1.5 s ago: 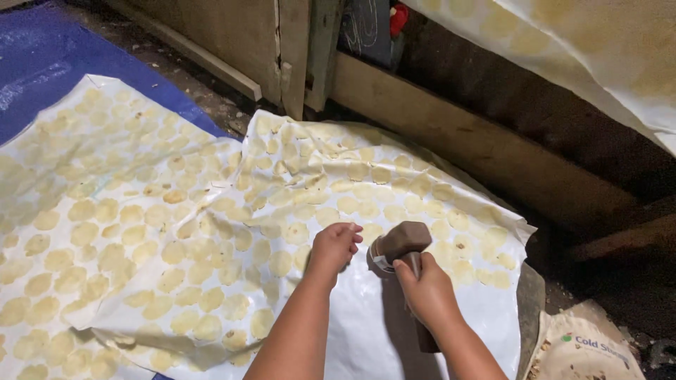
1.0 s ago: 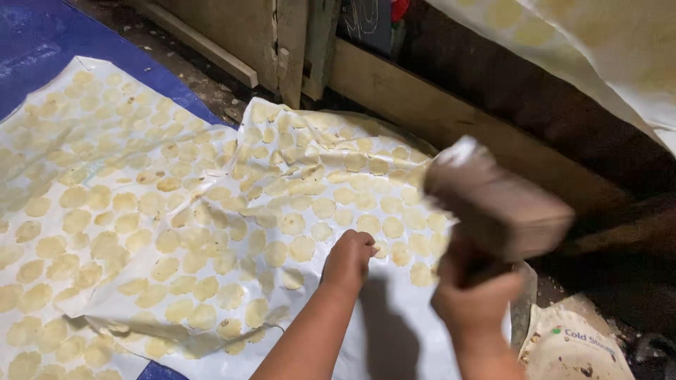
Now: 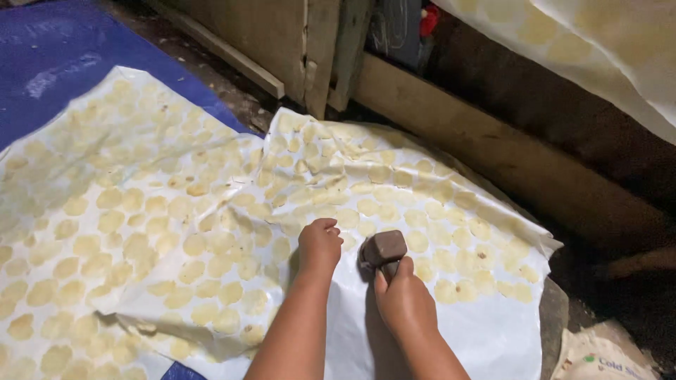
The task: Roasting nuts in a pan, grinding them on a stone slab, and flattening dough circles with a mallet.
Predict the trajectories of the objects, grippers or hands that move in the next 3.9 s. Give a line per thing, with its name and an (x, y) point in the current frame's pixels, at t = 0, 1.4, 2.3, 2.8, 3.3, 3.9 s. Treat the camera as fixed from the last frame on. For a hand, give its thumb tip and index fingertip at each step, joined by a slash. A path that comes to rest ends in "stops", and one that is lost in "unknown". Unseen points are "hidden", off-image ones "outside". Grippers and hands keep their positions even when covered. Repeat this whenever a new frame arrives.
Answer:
wooden-handled mallet: (386, 259) (492, 356) (542, 316) (538, 320) (598, 276) (458, 295)
white plastic sheet with flattened yellow discs: (343, 253) (343, 253) (343, 253) (360, 233) (363, 224) (366, 225)
left hand: (333, 229)/(338, 221) (419, 243)/(420, 248) (487, 269)/(484, 264) (450, 236)/(431, 201) (451, 213)/(429, 186) (493, 243)/(495, 227)
right hand: (380, 270)/(401, 266) (477, 374)/outside (527, 327)/(543, 343) (526, 331)/(540, 340) (577, 290)/(585, 299) (451, 316)/(474, 304)

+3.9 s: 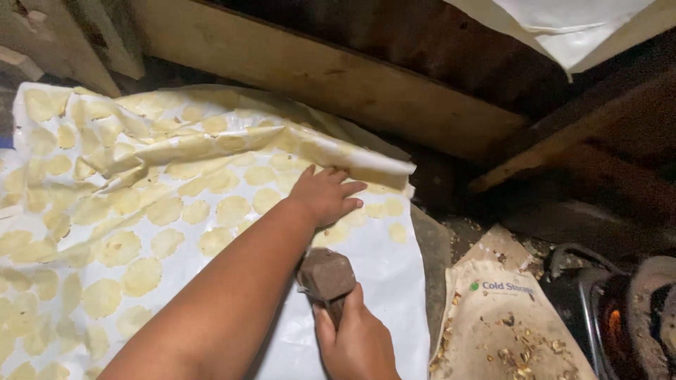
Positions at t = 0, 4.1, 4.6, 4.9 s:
wooden-handled mallet: (328, 283) (386, 351) stops
white plastic sheet with flattened yellow discs: (217, 227) (334, 337) stops
right hand: (322, 314)/(350, 285) outside outside outside

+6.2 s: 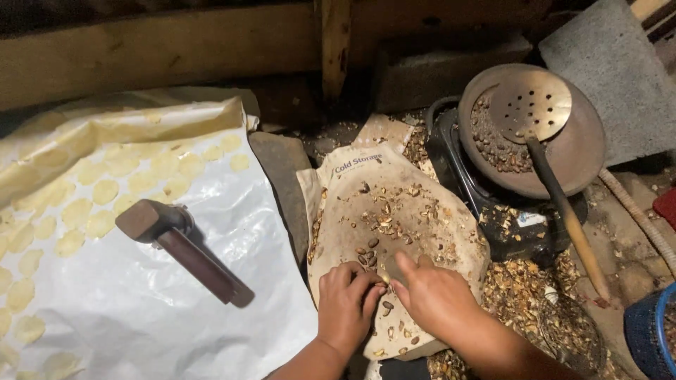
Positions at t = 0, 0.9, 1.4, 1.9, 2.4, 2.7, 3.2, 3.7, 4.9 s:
round grey stone: (404, 268) (413, 246) (390, 246) (397, 250) (395, 247) (385, 252) (377, 235) (387, 247) (359, 235)
left hand: (384, 288)/(377, 284) (381, 258)/(376, 249) (366, 259)/(361, 247) (375, 253)/(370, 249) (355, 258)/(355, 241) (361, 252)/(358, 247) (349, 258)/(349, 243) (365, 250)/(359, 246) (345, 260)/(338, 245)
right hand: (397, 276)/(407, 260) (402, 257)/(407, 229) (391, 254)/(383, 228) (399, 261)/(401, 231) (392, 253)/(401, 224) (383, 259)/(385, 233) (376, 241)/(378, 213) (390, 256)/(388, 229) (359, 243)/(361, 216)

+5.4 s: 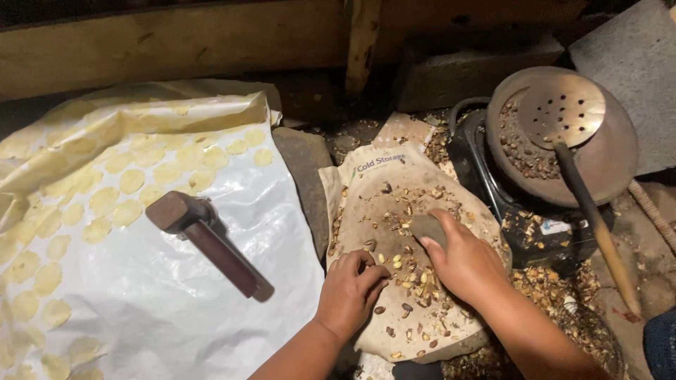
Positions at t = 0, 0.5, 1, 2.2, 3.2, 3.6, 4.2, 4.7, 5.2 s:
round grey stone: (430, 230) (421, 229) (405, 228) (404, 236) (396, 223) (410, 225) (437, 221) stops
left hand: (385, 281)/(384, 273) (385, 258)/(368, 228) (387, 267)/(368, 229) (384, 308)/(383, 306) (374, 243)/(367, 234) (382, 238)/(372, 234) (376, 267)/(377, 266) (387, 317)/(395, 321) (387, 316)/(394, 326)
right hand: (429, 237)/(433, 205) (421, 235)/(426, 207) (402, 234)/(413, 206) (430, 258)/(390, 227) (396, 234)/(399, 209) (412, 238)/(412, 209) (431, 282)/(423, 261) (433, 285)/(417, 274) (446, 276)/(432, 258)

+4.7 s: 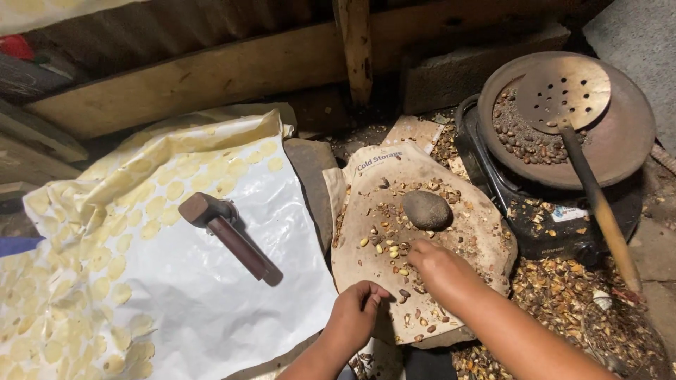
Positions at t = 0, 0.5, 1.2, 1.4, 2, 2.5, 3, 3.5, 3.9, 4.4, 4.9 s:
handful of pale shelled nut kernels: (388, 249) (388, 249) (388, 249) (388, 249) (388, 249) (446, 249) (412, 246) (433, 251) (435, 246) (420, 260) (431, 253)
left hand: (377, 299)/(386, 302) (379, 298)/(387, 308) (390, 278)/(397, 270) (385, 285)/(381, 283) (374, 253)/(377, 252) (392, 245)/(396, 238) (374, 249)/(378, 243) (367, 246)/(364, 241) (364, 243)/(361, 240) (372, 256)/(379, 249) (359, 243)/(368, 245)
right hand: (422, 268)/(407, 259) (432, 259)/(421, 244) (410, 284)/(406, 277) (446, 254)/(435, 246) (412, 249)/(407, 247) (452, 245)/(446, 240) (405, 247)/(406, 249) (429, 258)/(427, 250) (430, 259)/(432, 249) (418, 264)/(407, 254) (425, 260)/(421, 256)

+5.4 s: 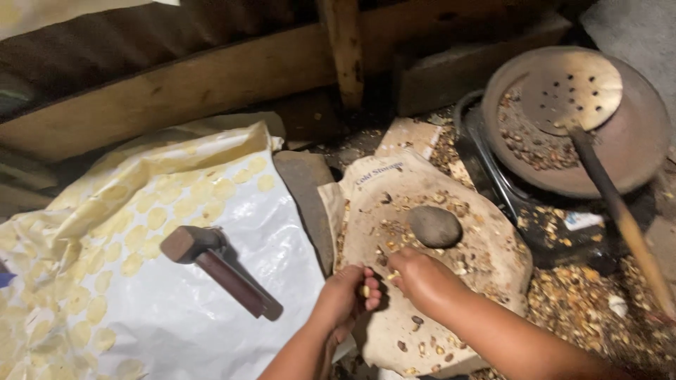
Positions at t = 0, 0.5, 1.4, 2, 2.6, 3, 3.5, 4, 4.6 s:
wooden-handled mallet: (212, 264) (212, 264) (195, 247) (204, 128) (159, 92) (246, 190) (243, 190) (219, 172) (161, 141)
handful of pale shelled nut kernels: (393, 277) (380, 290) hidden hidden (198, 230) stops
left hand: (357, 266)/(370, 275) (351, 277)/(376, 280) (138, 266)/(144, 253) (228, 199)/(223, 197) (232, 194)/(231, 183) (194, 226)/(190, 221) (196, 230)/(194, 222) (201, 230)/(196, 225) (218, 218)/(208, 207)
right hand: (402, 281)/(399, 275) (388, 299)/(378, 281) (195, 265)/(216, 251) (199, 158)/(201, 169) (163, 120)/(175, 164) (242, 210)/(267, 201) (240, 209)/(266, 200) (213, 209)/(228, 198) (158, 175)/(173, 193)

